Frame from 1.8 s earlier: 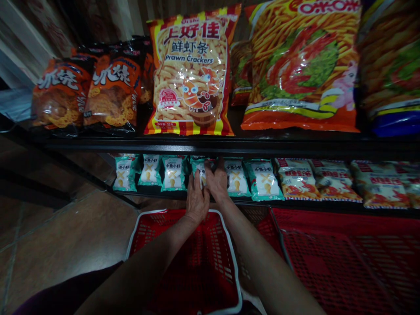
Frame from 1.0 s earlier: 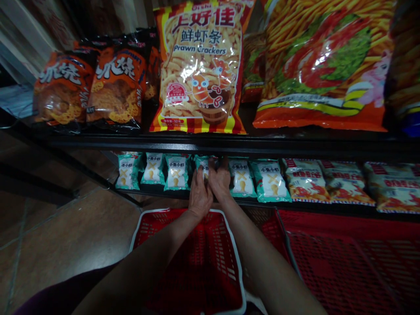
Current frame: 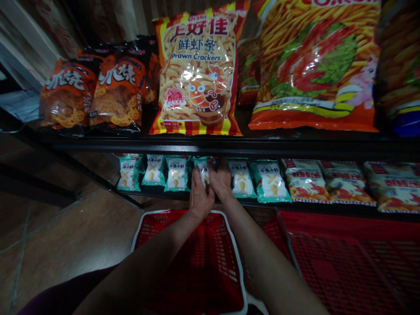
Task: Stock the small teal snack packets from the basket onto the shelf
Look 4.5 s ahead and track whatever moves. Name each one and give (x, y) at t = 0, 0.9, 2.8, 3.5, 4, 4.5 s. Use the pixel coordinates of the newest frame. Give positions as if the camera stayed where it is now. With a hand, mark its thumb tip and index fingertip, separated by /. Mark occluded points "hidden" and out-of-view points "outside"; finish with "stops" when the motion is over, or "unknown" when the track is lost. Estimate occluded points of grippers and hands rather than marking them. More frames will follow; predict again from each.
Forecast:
right hand: (210, 160)/(215, 158) (211, 160)/(215, 158) (220, 176)/(216, 173) (219, 175)/(215, 173) (231, 169)/(224, 167) (246, 167)/(238, 166)

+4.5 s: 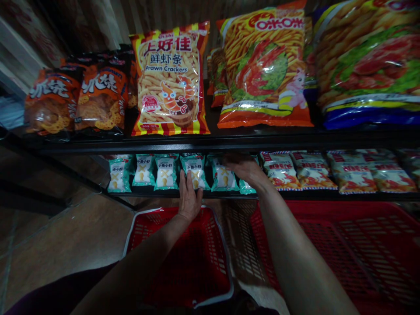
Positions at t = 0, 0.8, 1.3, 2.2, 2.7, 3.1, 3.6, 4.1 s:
small teal snack packet: (247, 183) (247, 183) (247, 183) (247, 183) (261, 178) (256, 171) (253, 167) (253, 167)
left hand: (200, 188)/(189, 171) (229, 194)/(222, 174) (227, 189)/(221, 170) (228, 180)/(217, 162) (256, 195)/(245, 174) (260, 184)/(246, 168) (259, 175)/(243, 166) (258, 177)/(242, 166)
right hand: (227, 162)/(221, 162) (230, 164)/(225, 163) (229, 164)/(224, 163) (234, 161)/(228, 164) (265, 166)/(259, 163) (259, 167)/(257, 162) stops

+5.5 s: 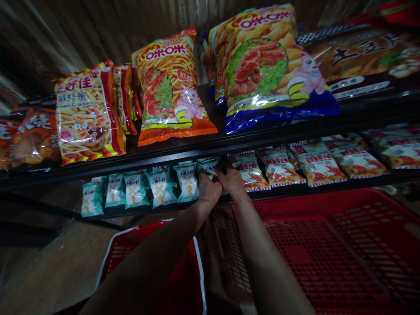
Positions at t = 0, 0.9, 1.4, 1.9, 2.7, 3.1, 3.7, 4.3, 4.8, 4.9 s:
red and yellow prawn crackers bag: (87, 115) (87, 115) (87, 115) (87, 115) (87, 115) (88, 111) (121, 107) (94, 106) (104, 113) (104, 113)
orange and black snack bag: (35, 137) (35, 137) (35, 137) (35, 137) (35, 137) (35, 137) (35, 137) (33, 132) (65, 129) (67, 128)
left hand: (218, 178)/(205, 168) (254, 186)/(245, 171) (253, 183)/(246, 173) (246, 189)/(242, 177) (115, 234)/(140, 197) (5, 150)/(25, 123) (64, 126)/(64, 113) outside (8, 136)/(14, 126) (12, 137)/(16, 126)
right hand: (219, 168)/(220, 161) (257, 166)/(257, 161) (254, 166)/(251, 160) (251, 160)/(247, 157) (163, 242)/(161, 238) outside/(82, 91) (59, 97)/(112, 83) outside (5, 121)/(43, 108) (10, 123)/(47, 109)

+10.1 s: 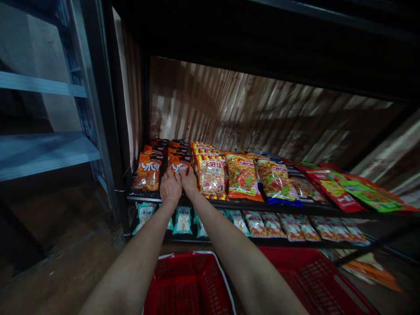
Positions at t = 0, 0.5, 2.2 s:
small teal snack packet: (144, 216) (144, 216) (141, 208)
left hand: (177, 172)/(170, 167) (178, 176)/(176, 166) (148, 215)/(140, 208)
right hand: (183, 167)/(188, 165) (182, 171)/(188, 166) (155, 213)/(157, 209)

